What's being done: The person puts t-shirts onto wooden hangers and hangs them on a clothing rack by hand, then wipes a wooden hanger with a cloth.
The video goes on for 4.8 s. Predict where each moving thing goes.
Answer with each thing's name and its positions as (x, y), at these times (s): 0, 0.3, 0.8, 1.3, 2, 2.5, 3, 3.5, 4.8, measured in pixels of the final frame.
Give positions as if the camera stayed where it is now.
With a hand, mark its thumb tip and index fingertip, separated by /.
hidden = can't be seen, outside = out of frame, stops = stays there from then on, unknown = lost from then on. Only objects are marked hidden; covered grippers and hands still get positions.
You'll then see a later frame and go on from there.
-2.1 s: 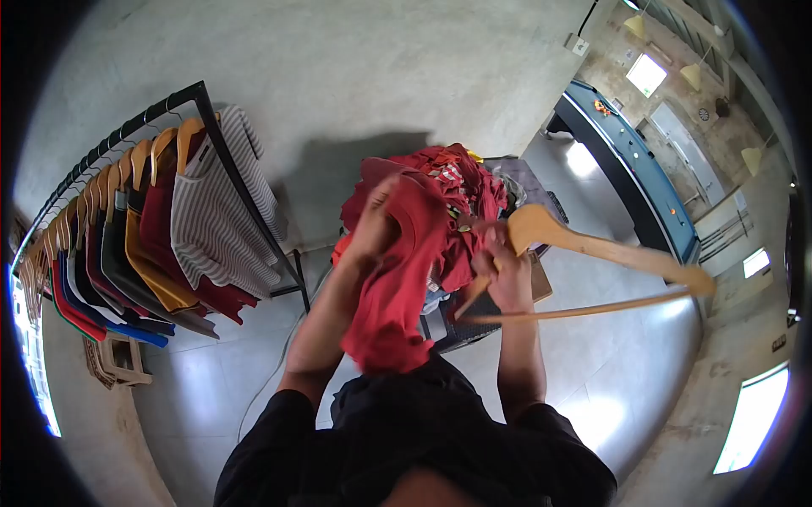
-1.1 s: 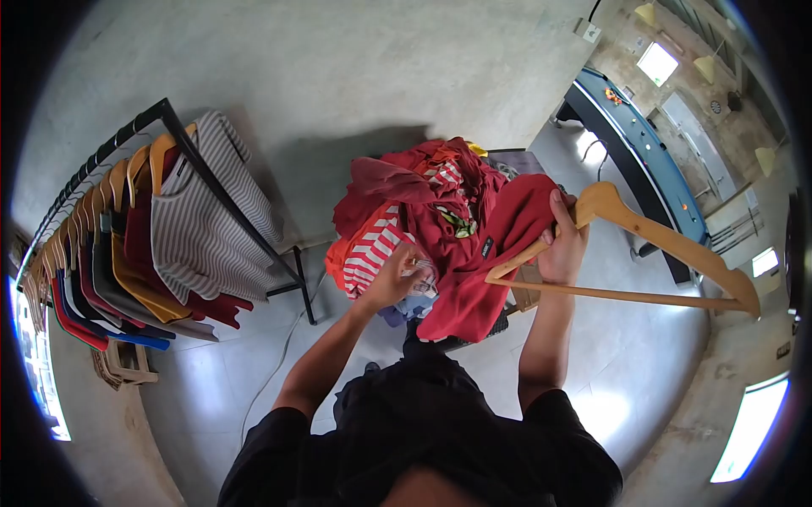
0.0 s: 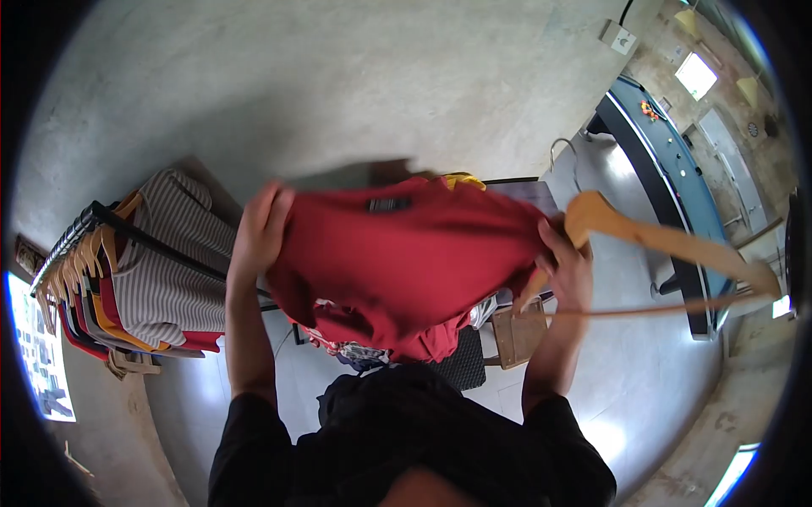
red t-shirt: (403, 260) (400, 255) (392, 266) (385, 278) (389, 275) (378, 312) (395, 327) (405, 340) (362, 350)
wooden hanger: (609, 241) (468, 187) (450, 280) (412, 316) (417, 433) (421, 429) (429, 428) (434, 434) (404, 428)
left hand: (287, 191)/(285, 196) (364, 167)/(355, 152) (347, 339)/(339, 324) (322, 357)/(315, 344) (351, 354)/(349, 343) (320, 372)/(319, 368) (314, 378)/(314, 376) (340, 414)/(343, 402) (349, 400)/(357, 382)
right hand: (547, 219)/(553, 224) (475, 186)/(485, 190) (459, 308)/(465, 290) (424, 341)/(439, 330) (414, 461)/(432, 452) (430, 453)/(442, 441) (445, 449)/(451, 438) (448, 456)/(454, 444) (404, 452)/(416, 440)

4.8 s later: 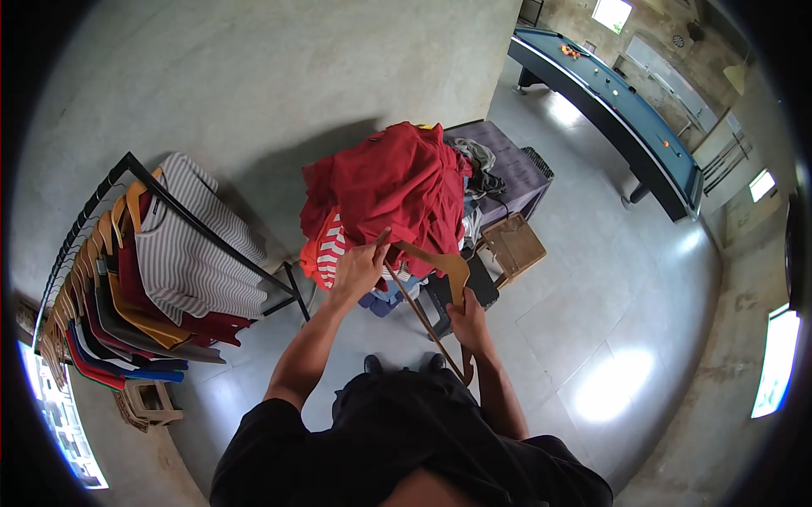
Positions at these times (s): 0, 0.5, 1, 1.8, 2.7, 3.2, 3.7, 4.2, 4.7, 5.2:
red t-shirt: (387, 190) (400, 192) (410, 194) (399, 196) (360, 211) (364, 201) (383, 195) (396, 204) (408, 210) (408, 206)
wooden hanger: (441, 279) (461, 273) (452, 272) hidden (398, 309) (405, 302) (405, 247) (405, 209) (400, 189) (393, 181)
left hand: (386, 247)/(389, 229) (390, 227)/(391, 208) (431, 254)/(434, 234) (445, 267)/(462, 247) (378, 255)/(372, 237) (394, 239)/(395, 241) (416, 203)/(406, 197) (444, 237)/(442, 236) (400, 197)/(393, 187) (397, 191)/(394, 184)
right hand: (450, 306)/(457, 290) (479, 309)/(488, 289) (460, 300)/(467, 282) (419, 279)/(422, 266) (392, 274)/(391, 260) (408, 290)/(402, 276) (427, 273)/(427, 270) (448, 254)/(449, 252) (444, 240)/(452, 234) (444, 224)/(457, 208)

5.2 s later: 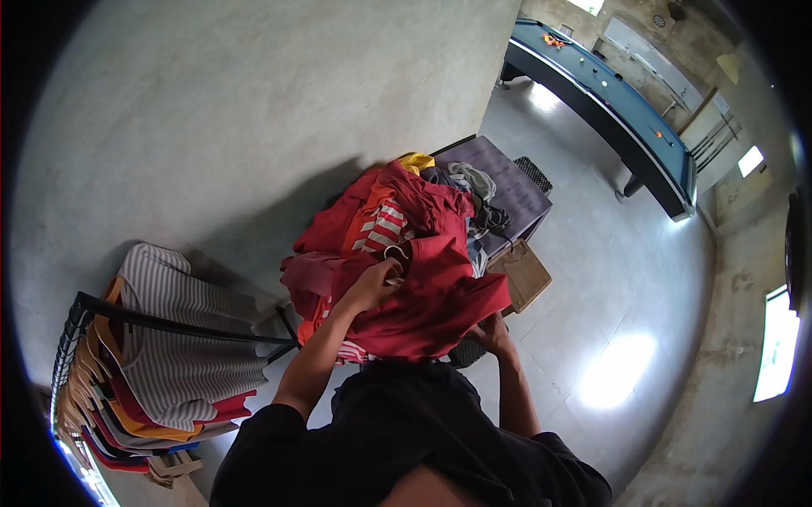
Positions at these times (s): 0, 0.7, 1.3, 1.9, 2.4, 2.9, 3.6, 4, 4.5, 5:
red t-shirt: (419, 302) (419, 269) (401, 290) (385, 299) (360, 294) (371, 299) (378, 382) (316, 458) (295, 496) (328, 471)
wooden hanger: (397, 271) (333, 225) (375, 250) (361, 247) (357, 253) (371, 252) (354, 350) (269, 431) (271, 466) (284, 421)
left hand: (402, 284)/(398, 273) (328, 215)/(327, 213) (370, 251)/(370, 247) (356, 253)/(353, 237) (308, 486)/(269, 490) (406, 501)/(386, 480) (353, 364)/(332, 350) (270, 434)/(258, 433) (261, 476)/(253, 472) (239, 470)/(236, 458)
right hand: (464, 325)/(475, 296) (523, 306)/(524, 299) (479, 247)/(497, 217) (441, 268)/(463, 263) (437, 269)/(456, 260) (454, 263)/(474, 254) (465, 331)/(481, 317) (420, 413)/(425, 404) (328, 461)/(311, 442) (361, 413)/(358, 380)

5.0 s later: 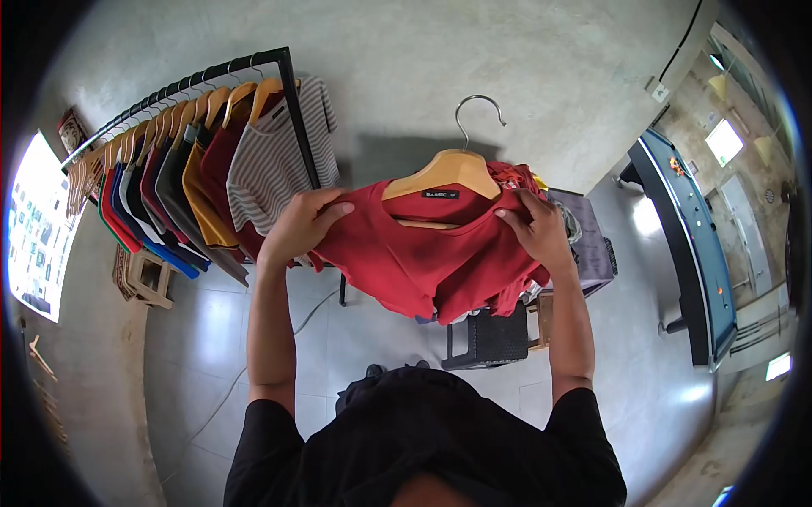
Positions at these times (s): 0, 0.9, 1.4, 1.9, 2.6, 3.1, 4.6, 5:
red t-shirt: (425, 257) (442, 246) (448, 236) (465, 236) (514, 230) (529, 224) (314, 300) (164, 306)
wooden hanger: (450, 180) (433, 145) (430, 128) (450, 124) (539, 122) (573, 124) (269, 212) (86, 255)
left hand: (349, 206)/(349, 202) (415, 157)/(394, 166) (405, 135)/(392, 146) (432, 129)/(415, 129) (416, 186)/(401, 176) (377, 236)/(371, 234) (266, 229)/(265, 200) (84, 271)/(85, 260)
right hand: (498, 214)/(512, 191) (524, 182)/(527, 164) (568, 199)/(573, 203) (578, 220)/(576, 209) (591, 170)/(590, 165) (625, 172)/(624, 167) (427, 265)/(431, 244) (282, 280)/(279, 271)

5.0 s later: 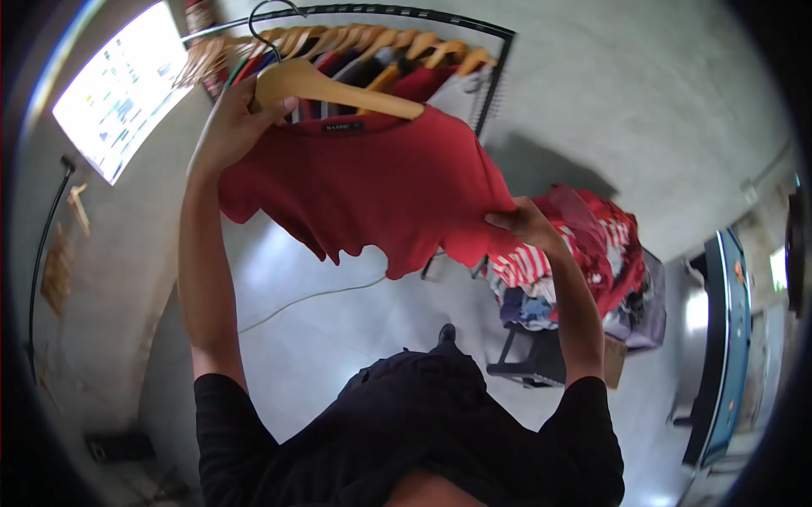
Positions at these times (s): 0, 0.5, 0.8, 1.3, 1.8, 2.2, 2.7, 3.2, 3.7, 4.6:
red t-shirt: (368, 188) (205, 213) (161, 194) (156, 148) (155, 173) (117, 148) (145, 154) (195, 113) (217, 94) (223, 97)
wooden hanger: (302, 86) (149, 149) (115, 124) (119, 69) (104, 108) (93, 113) (121, 118) (200, 74) (243, 42) (252, 41)
left hand: (295, 98)/(288, 93) (146, 159)/(145, 159) (114, 131)/(112, 141) (101, 79)/(103, 85) (104, 112)/(104, 121) (90, 120)/(93, 125) (118, 124)/(121, 125) (191, 81)/(199, 76) (232, 49)/(240, 38) (240, 48)/(249, 39)
right hand: (488, 219)/(481, 211) (357, 197)/(359, 193) (225, 179)/(215, 165) (186, 204)/(175, 185) (203, 196)/(209, 195) (171, 121)/(182, 94) (181, 110)/(181, 103) (188, 96)/(194, 93) (212, 71)/(225, 60) (223, 67)/(230, 60)

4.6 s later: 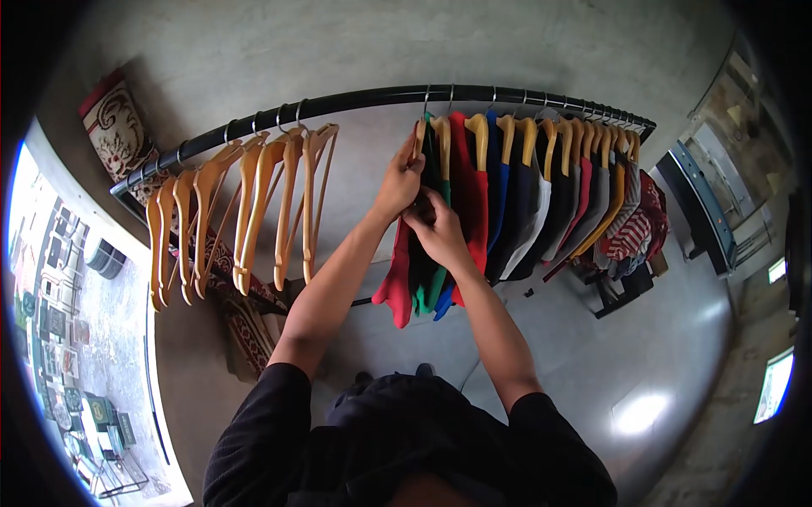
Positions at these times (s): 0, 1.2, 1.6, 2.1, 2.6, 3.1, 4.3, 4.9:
red t-shirt: (400, 266) (404, 237) (404, 237) (404, 237) (404, 237) hidden hidden hidden
wooden hanger: (315, 184) (355, 171) (483, 283) (616, 376) (633, 330) (652, 282) (690, 252) (686, 222)
left hand: (421, 159)/(416, 134) (350, 263)/(357, 234) (437, 372)/(434, 344) (586, 377)/(580, 378) (638, 333)/(632, 317) (649, 285)/(644, 277) (677, 243)/(668, 243) (685, 218)/(682, 221)
right hand: (410, 211)/(415, 190) (364, 268)/(369, 238) (495, 319)/(544, 282) (624, 398)/(651, 379) (634, 364)/(644, 357) (668, 321)/(674, 322) (703, 276)/(706, 279) (698, 241)/(700, 242)

